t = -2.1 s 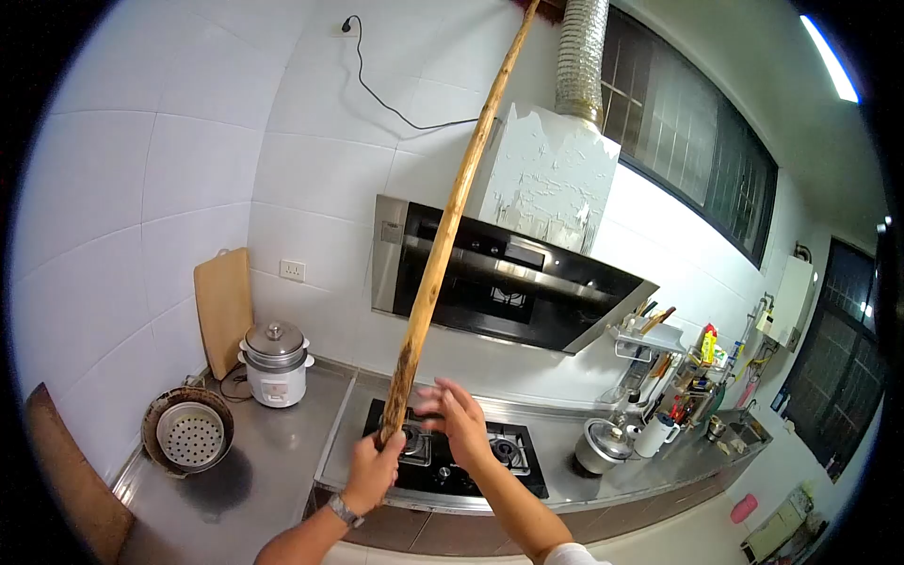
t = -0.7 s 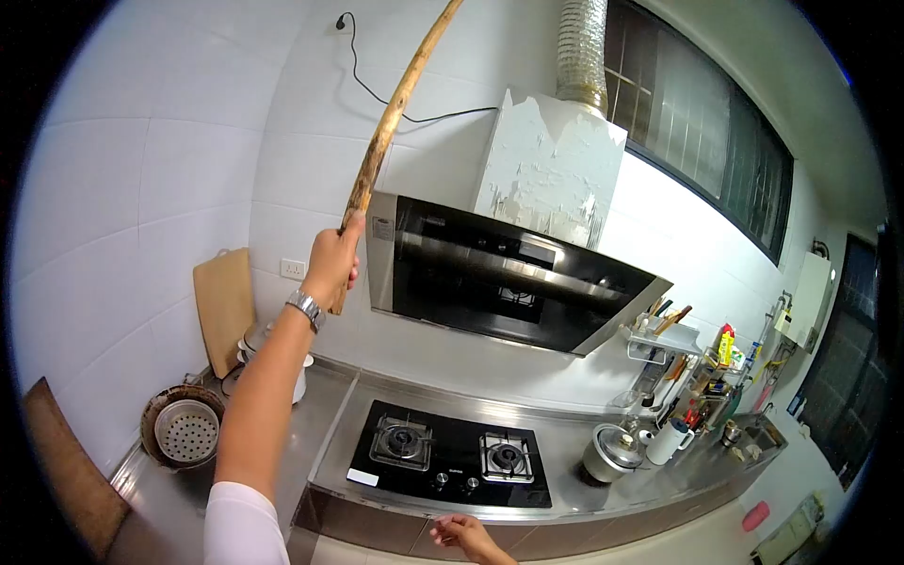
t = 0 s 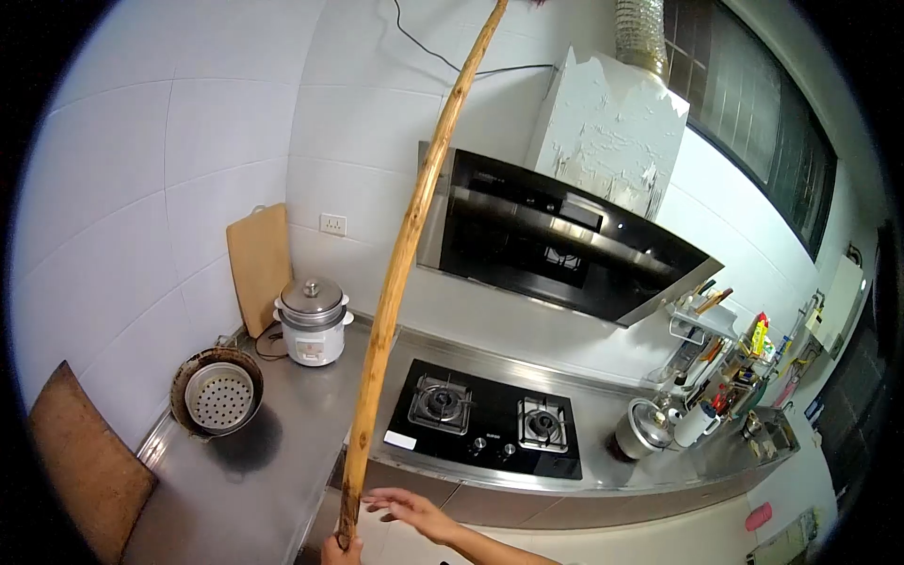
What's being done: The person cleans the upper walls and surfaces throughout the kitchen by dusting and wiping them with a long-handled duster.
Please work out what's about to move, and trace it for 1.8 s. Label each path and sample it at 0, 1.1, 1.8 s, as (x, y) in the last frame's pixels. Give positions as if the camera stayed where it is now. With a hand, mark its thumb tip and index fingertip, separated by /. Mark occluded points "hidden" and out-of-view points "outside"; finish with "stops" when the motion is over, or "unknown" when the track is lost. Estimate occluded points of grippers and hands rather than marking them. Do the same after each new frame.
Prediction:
long wooden-handled duster with red head: (412, 226) (490, 297) (545, 310)
left hand: (356, 531)/(354, 544) (431, 543)/(413, 538) (574, 374)/(565, 390)
right hand: (389, 506)/(373, 497) (442, 525)/(450, 534) outside

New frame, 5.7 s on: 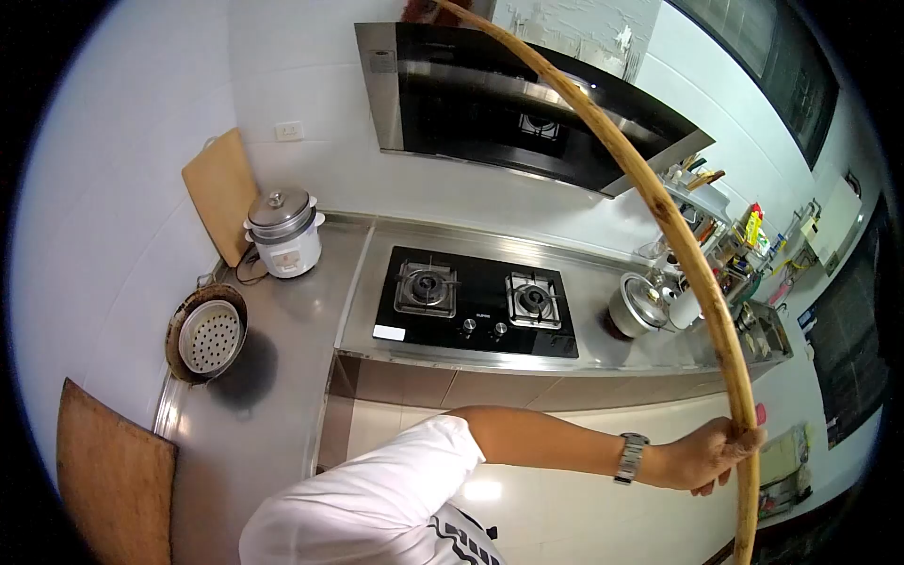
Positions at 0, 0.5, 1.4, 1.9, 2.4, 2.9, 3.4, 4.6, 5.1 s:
long wooden-handled duster with red head: hidden hidden (560, 75) outside (512, 70) (548, 111) (486, 88) hidden (436, 147)

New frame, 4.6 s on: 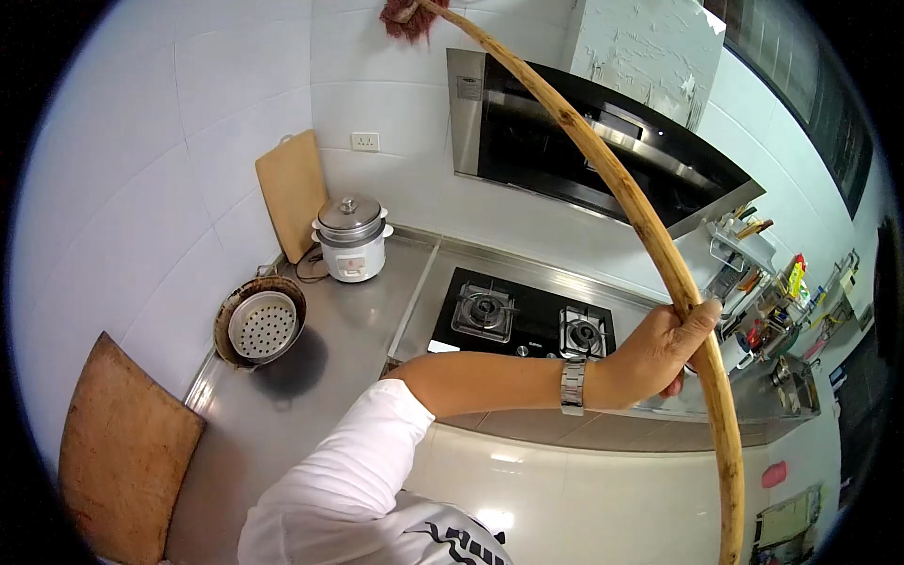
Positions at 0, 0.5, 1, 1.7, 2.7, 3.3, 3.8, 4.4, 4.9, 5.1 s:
long wooden-handled duster with red head: hidden (536, 181) (447, 230) (471, 334) (478, 390) (455, 309) (427, 289) (452, 340) (504, 379) (522, 399)

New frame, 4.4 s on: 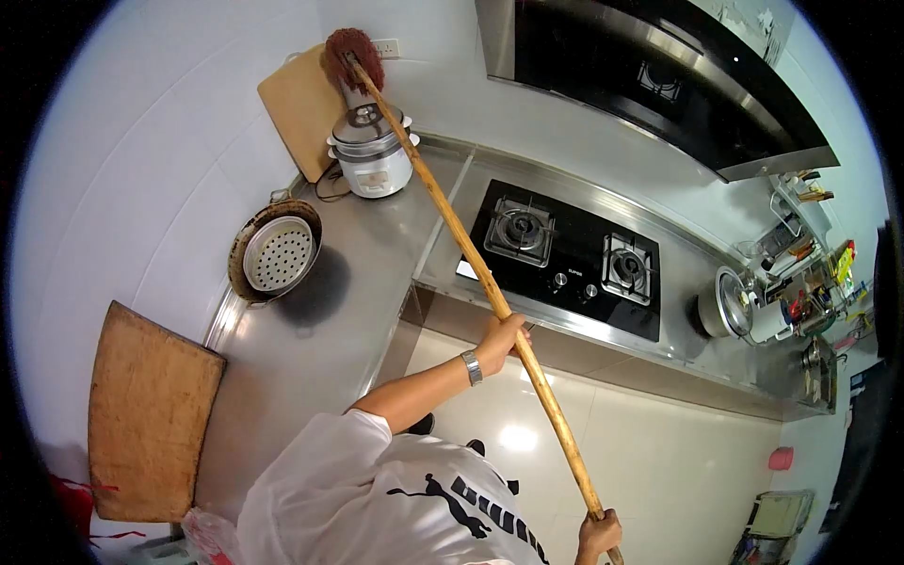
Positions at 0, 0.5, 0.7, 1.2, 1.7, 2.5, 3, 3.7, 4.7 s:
long wooden-handled duster with red head: (480, 268) (537, 316) (555, 339) (540, 350) (548, 336) (559, 274) (543, 289) (492, 323) (569, 246)
left hand: (524, 318)/(521, 326) (580, 381)/(580, 393) (594, 411)/(592, 423) (575, 401)/(573, 412) (581, 376)/(579, 385) (602, 302)/(600, 309) (585, 327)/(583, 333) (525, 362)/(523, 369) (606, 262)/(603, 270)
right hand: (595, 512)/(600, 522) (618, 558)/(619, 564) outside outside (631, 543)/(633, 552) (695, 469)/(702, 475) (665, 492)/(669, 497) (584, 537)/(584, 547) (709, 405)/(720, 410)

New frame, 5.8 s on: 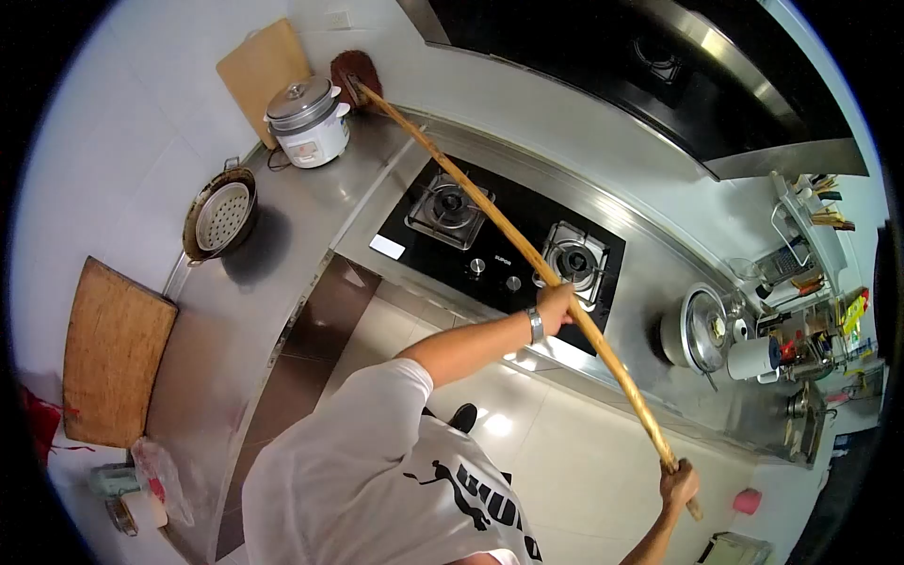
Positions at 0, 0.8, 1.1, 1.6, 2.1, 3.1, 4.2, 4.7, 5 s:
long wooden-handled duster with red head: (534, 257) (509, 291) (537, 336) (530, 336) (502, 345) (626, 430) (575, 389) (627, 423) (632, 423)
left hand: (573, 283)/(573, 294) (550, 329)/(549, 338) (580, 397)/(577, 408) (571, 383)/(566, 395) (533, 392)/(530, 405) (643, 501)/(636, 510) (595, 416)/(590, 416) (645, 473)/(642, 476) unknown
right hand: (665, 462)/(677, 473) (623, 513)/(629, 524) (619, 558)/outside (609, 553)/(618, 559) outside outside outside outside unknown

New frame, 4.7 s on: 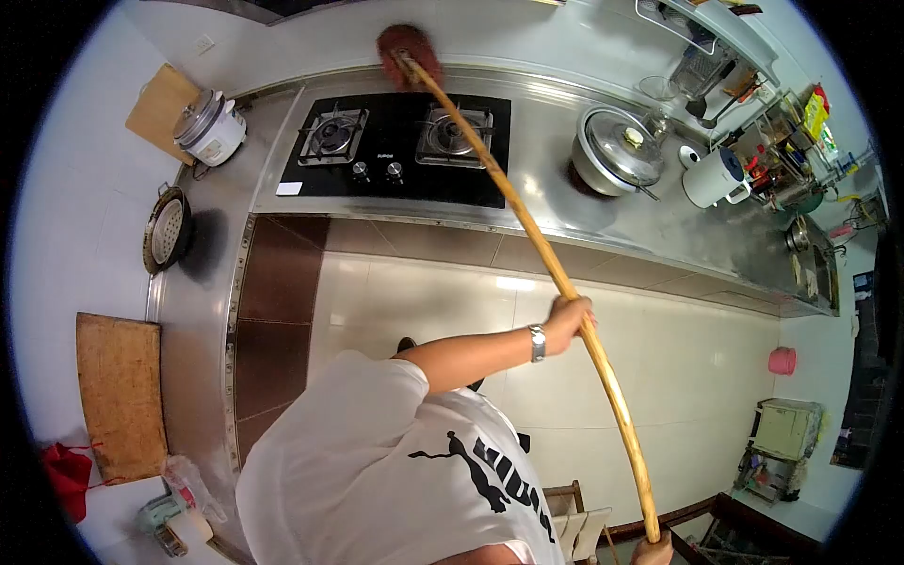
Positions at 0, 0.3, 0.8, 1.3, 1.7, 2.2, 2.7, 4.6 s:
long wooden-handled duster with red head: (547, 254) (551, 251) (557, 247) (467, 191) (458, 184) (562, 224) (638, 280) (732, 313)

